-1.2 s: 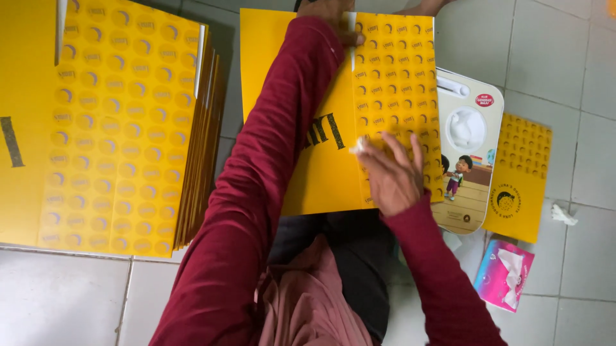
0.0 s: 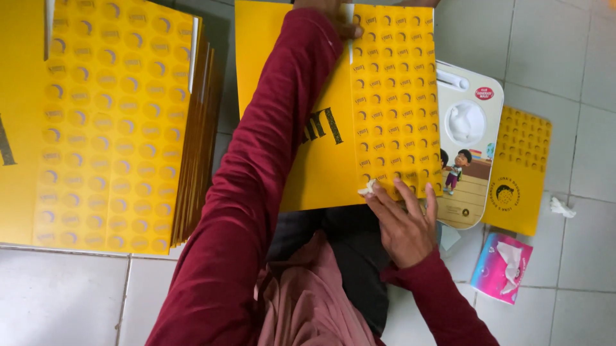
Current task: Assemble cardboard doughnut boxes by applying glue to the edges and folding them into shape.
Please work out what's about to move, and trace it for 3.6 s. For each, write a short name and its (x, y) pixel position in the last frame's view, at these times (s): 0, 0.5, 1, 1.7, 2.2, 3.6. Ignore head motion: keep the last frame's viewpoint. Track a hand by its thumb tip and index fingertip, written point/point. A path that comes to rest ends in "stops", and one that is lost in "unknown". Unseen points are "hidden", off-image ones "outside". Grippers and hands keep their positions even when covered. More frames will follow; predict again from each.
yellow Luna's cardboard doughnut box: (339, 106) (342, 106) (346, 109) (360, 123) (346, 117) (57, 109)
small white tissue wad: (368, 188) (351, 72) (391, 187) (464, 133) (463, 124) hidden
left hand: (360, 35)/(346, 18) (363, 36)/(350, 11) (363, 23)/outside (261, 163)/(250, 137) (249, 180)/(229, 161) outside
right hand: (376, 205)/(366, 197) (364, 94)/(352, 82) (395, 192)/(398, 191) (462, 138)/(478, 130) (446, 146)/(450, 140) (165, 188)/(187, 140)

